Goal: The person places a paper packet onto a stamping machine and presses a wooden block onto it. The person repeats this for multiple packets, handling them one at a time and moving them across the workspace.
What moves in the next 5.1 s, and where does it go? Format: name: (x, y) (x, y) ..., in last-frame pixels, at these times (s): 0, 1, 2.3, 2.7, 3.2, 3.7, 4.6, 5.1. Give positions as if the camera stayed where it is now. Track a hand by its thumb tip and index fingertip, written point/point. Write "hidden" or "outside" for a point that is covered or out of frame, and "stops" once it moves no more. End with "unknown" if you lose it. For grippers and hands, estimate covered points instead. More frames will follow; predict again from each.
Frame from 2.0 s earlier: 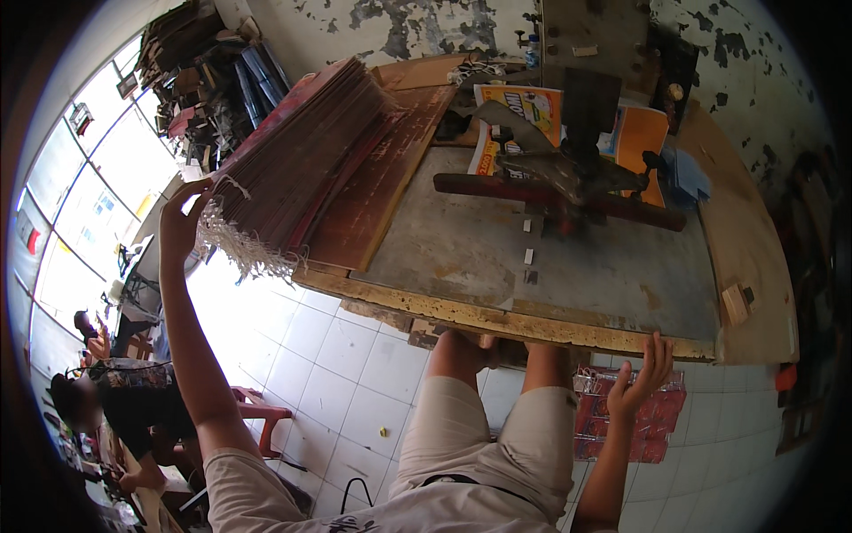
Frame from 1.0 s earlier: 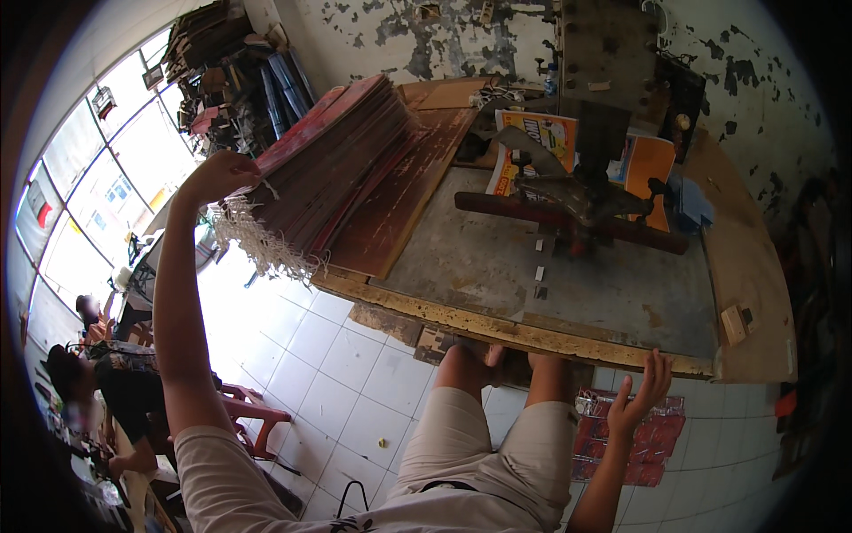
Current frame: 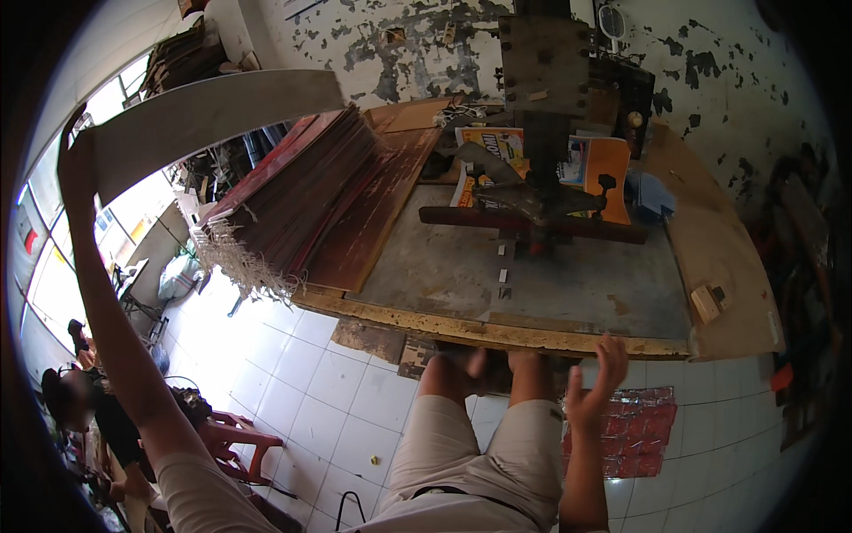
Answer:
long red printed paper packet strip: (206, 111) (572, 390) (533, 376) (532, 381) stops
wooden block: (706, 304) (706, 304) (706, 304) (706, 304) (706, 304) (706, 304) (710, 304) (634, 296)
small dark stack of thin pieces: (718, 293) (718, 293) (718, 293) (718, 293) (718, 293) (718, 293) (719, 294) (692, 305)
left hand: (87, 132)/(86, 115) (372, 295)/(390, 262) (503, 336)/(511, 304) (505, 341)/(510, 305) stops
right hand: (573, 368)/(597, 342) (616, 486)/(624, 458) (543, 342)/(550, 308) (543, 345)/(552, 310) (543, 347)/(553, 313) (543, 346)/(554, 312) (703, 310)/(712, 292) (630, 331)/(635, 307)

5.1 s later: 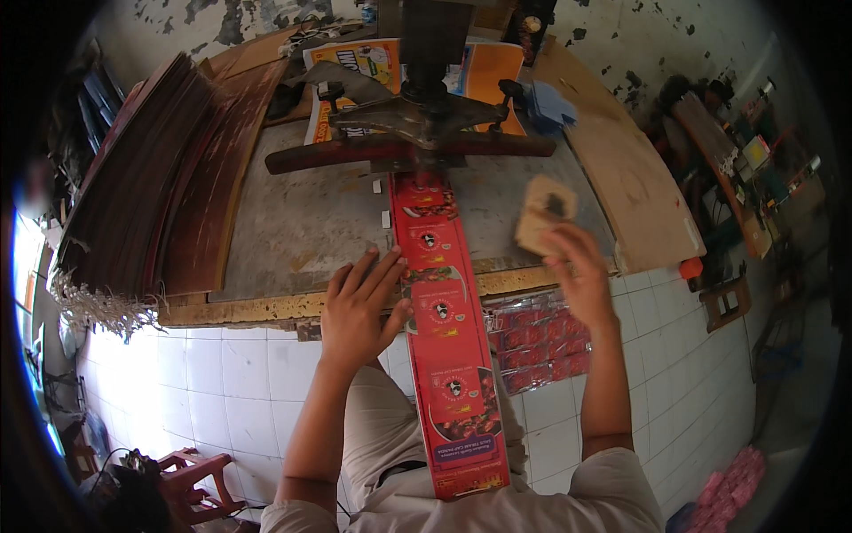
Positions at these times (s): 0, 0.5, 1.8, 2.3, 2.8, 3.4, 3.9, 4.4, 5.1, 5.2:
wooden block: (546, 216) (505, 227) stops
small dark stack of thin pieces: (612, 219) (582, 234) (583, 237) (588, 240) (589, 243) (586, 239) hidden hidden hidden hidden
right hand: (551, 256)/(553, 230) (571, 235)/(573, 222) (572, 243)/(573, 226) (578, 247)/(578, 225) (580, 247)/(582, 234) (593, 220)/(591, 221) (536, 198)/(526, 193) (528, 201)/(513, 186) (512, 223)/(512, 170) (511, 224)/(511, 171)

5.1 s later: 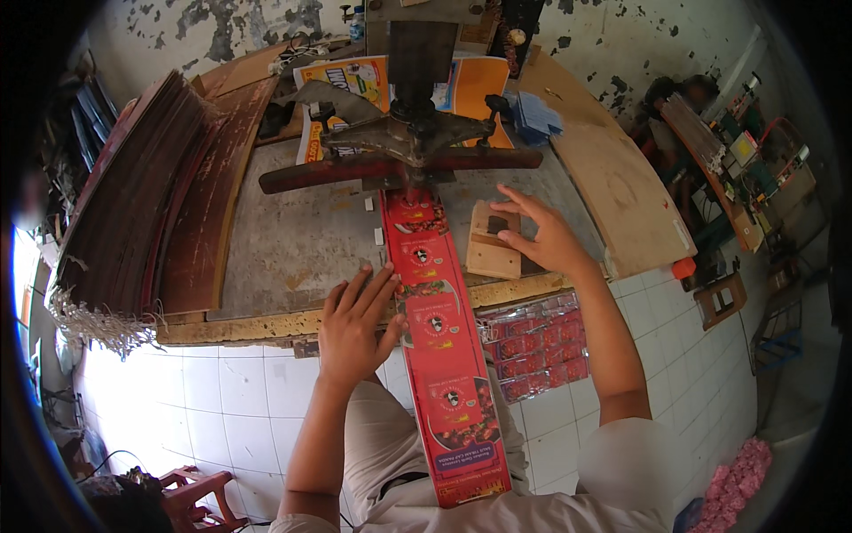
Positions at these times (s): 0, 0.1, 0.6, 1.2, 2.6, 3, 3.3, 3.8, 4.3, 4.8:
wooden block: (494, 240) (494, 240) (494, 240) (494, 240) (415, 210) (412, 216) (413, 213) (413, 213) (418, 217) (584, 226)
right hand: (502, 235)/(499, 184) (501, 237)/(499, 184) (500, 237)/(493, 189) (514, 232)/(510, 195) (420, 246)/(413, 221) (421, 249)/(415, 222) (421, 244)/(420, 221) (421, 245)/(421, 221) (428, 252)/(430, 224) (587, 251)/(598, 237)

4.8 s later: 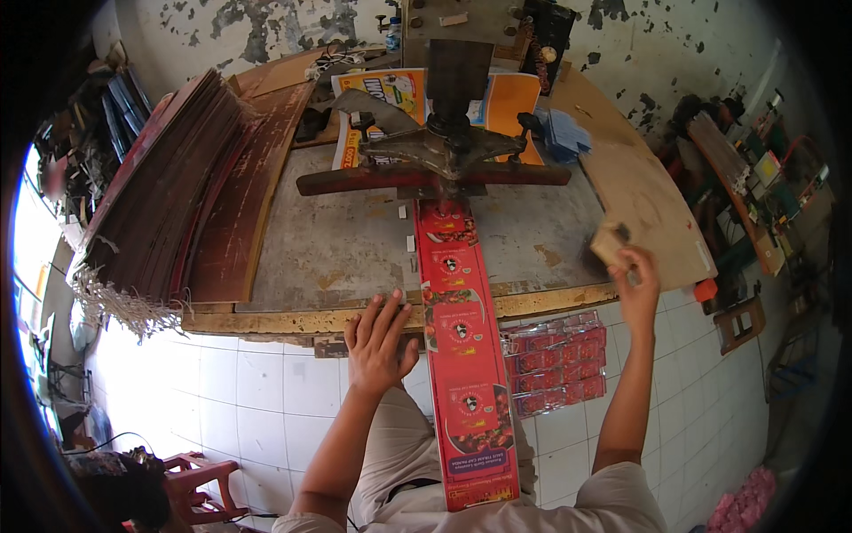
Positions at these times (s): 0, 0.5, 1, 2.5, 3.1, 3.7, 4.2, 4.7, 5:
long red printed paper packet strip: (465, 353) (465, 353) (465, 353) (468, 348) (472, 339) (464, 316) stops
wooden block: (611, 244) (642, 246) stops
left hand: (415, 336)/(405, 307) (413, 336)/(403, 310) (414, 336)/(405, 310) (417, 340)/(409, 311) (439, 341)/(432, 309) (432, 308)/(425, 268) (428, 300)/(428, 266) stops
right hand: (613, 269)/(624, 255) (569, 297)/(575, 275) (550, 314)/(556, 287) (506, 394)/(514, 351) (505, 380)/(509, 348) (505, 304)/(511, 276) (482, 296)/(483, 265) stops

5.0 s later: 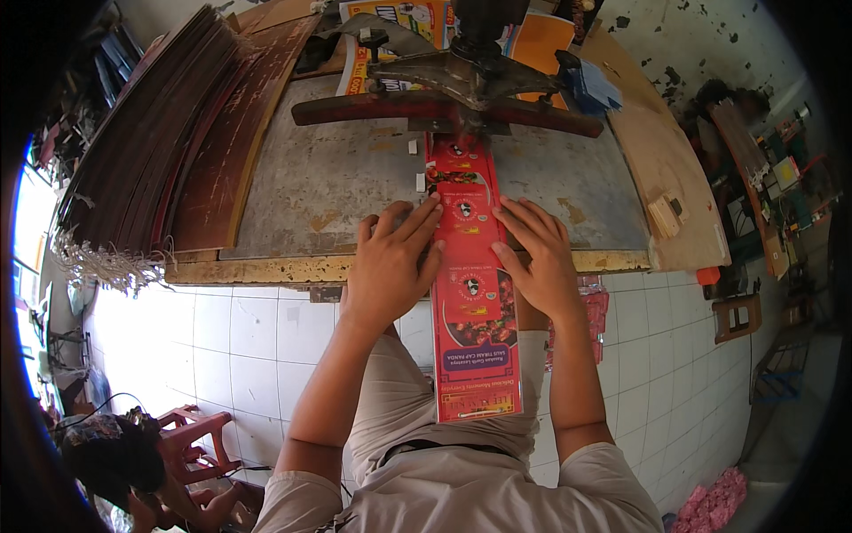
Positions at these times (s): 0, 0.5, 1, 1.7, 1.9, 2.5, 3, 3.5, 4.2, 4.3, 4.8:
wooden block: (664, 217) (664, 217) (665, 217) (549, 217) stops
small dark stack of thin pieces: (676, 207) (676, 207) (679, 208) (621, 230) (612, 221) (607, 225) (607, 225) (603, 225) (598, 215) (597, 215) (604, 220)
left hand: (436, 247)/(435, 209) (432, 249)/(434, 213) (419, 268)/(433, 239) stops
right hand: (493, 247)/(497, 210) (531, 236)/(537, 205) (659, 225)/(671, 206) (605, 226)/(609, 209) (605, 220)/(607, 209) (604, 222)/(606, 221) (603, 221)/(606, 221) (600, 221)/(605, 223) (593, 209)/(602, 212) (593, 209)/(602, 213) (628, 195)/(626, 193)

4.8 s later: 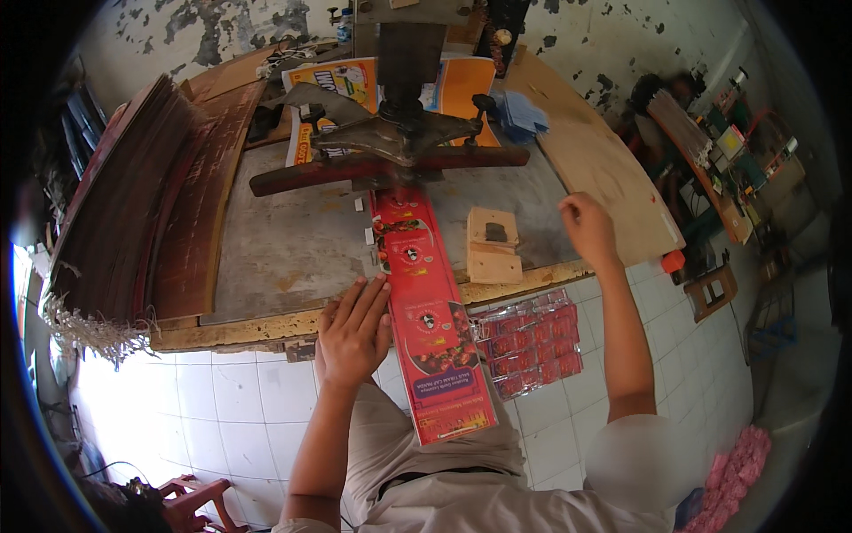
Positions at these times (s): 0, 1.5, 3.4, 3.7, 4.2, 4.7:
wooden block: (494, 247) (494, 247) (492, 247) (493, 246) (492, 253) (411, 242)
right hand: (564, 210)/(563, 209) (496, 215)/(495, 211) (492, 247)/(480, 229) (492, 257)/(487, 232) (496, 302)/(493, 268) (425, 284)/(411, 252)

